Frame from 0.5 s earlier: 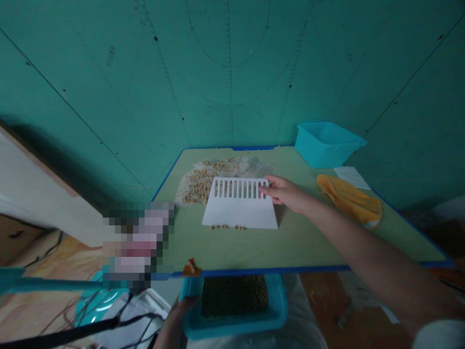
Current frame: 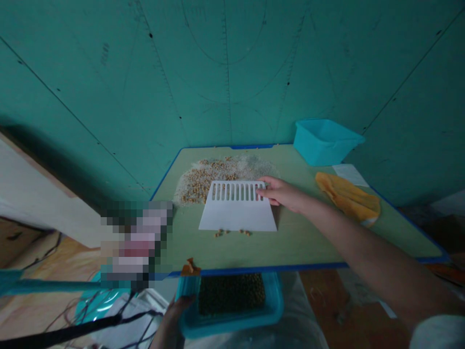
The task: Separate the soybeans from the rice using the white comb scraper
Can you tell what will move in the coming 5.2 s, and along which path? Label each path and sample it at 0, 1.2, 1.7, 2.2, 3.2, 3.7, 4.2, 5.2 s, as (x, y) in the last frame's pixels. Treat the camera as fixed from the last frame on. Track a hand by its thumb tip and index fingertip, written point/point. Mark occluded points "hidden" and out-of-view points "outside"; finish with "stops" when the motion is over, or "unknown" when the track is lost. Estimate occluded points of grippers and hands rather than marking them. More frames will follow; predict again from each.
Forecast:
white comb scraper: (238, 206) (238, 222) (241, 230) (242, 232) (242, 233) (242, 233) (243, 234) (244, 169)
blue tray with beans: (230, 301) (239, 304) (245, 306) (246, 307) (242, 306) stops
small bunch of soybeans: (232, 233) (236, 253) (237, 263) (237, 265) (235, 267) (238, 281) hidden hidden
left hand: (192, 290)/(196, 282) (195, 295)/(199, 285) (202, 299)/(205, 294) (201, 300)/(206, 295) (198, 296)/(193, 294) (193, 296)/(194, 289) (197, 298)/(202, 292) (199, 298)/(202, 293)
right hand: (254, 192)/(253, 188) (255, 206)/(257, 203) (258, 214)/(262, 210) (259, 217)/(264, 213) (260, 223)/(262, 216) (260, 223)/(263, 216) (261, 223)/(264, 217) (265, 174)/(269, 170)

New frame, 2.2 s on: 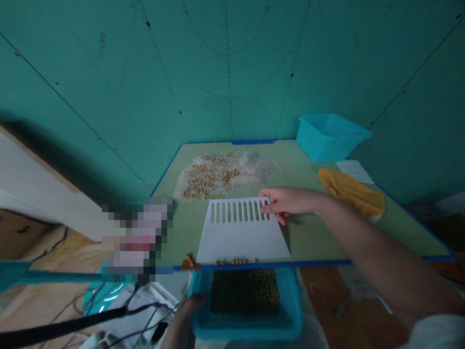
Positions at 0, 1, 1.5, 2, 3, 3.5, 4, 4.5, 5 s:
white comb scraper: (242, 228) (242, 229) (242, 230) (243, 230) (244, 165) (228, 185) (229, 187) (226, 194) (225, 197)
small bunch of soybeans: (236, 261) (235, 263) (237, 276) hidden hidden hidden hidden hidden hidden
small bunch of soybeans: hidden hidden hidden hidden (212, 197) (214, 197) (212, 200) (212, 207) (214, 211)
left hand: (201, 294)/(206, 289) (198, 289)/(193, 287) (194, 289)/(194, 283) (197, 292)/(202, 285) (199, 292)/(202, 286) (203, 289)/(207, 280) (198, 291)/(205, 279) stops
right hand: (259, 213)/(264, 209) (260, 220)/(263, 212) (260, 219)/(263, 213) (261, 220)/(264, 214) (266, 170)/(270, 165) (256, 185)/(251, 183) (256, 185)/(253, 184) (254, 190)/(251, 189) (254, 193)/(250, 190)

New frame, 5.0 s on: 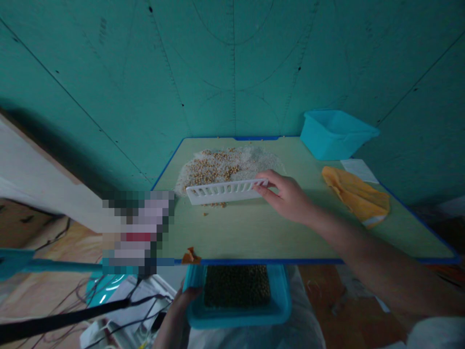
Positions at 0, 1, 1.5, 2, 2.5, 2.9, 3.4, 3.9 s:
white comb scraper: (227, 192) (227, 194) (225, 199) (224, 206) (226, 205) (230, 205) (237, 215) (240, 225)
small bunch of soybeans: (215, 206) (216, 209) (216, 213) (216, 224) (216, 229) (219, 234) (228, 246) (229, 258)
right hand: (256, 189)/(253, 186) (255, 191)/(252, 186) (254, 194)/(251, 191) (255, 197)/(251, 194) (256, 198)/(254, 196) (254, 197)/(253, 191) (256, 201)/(255, 193) (262, 216)/(262, 209)

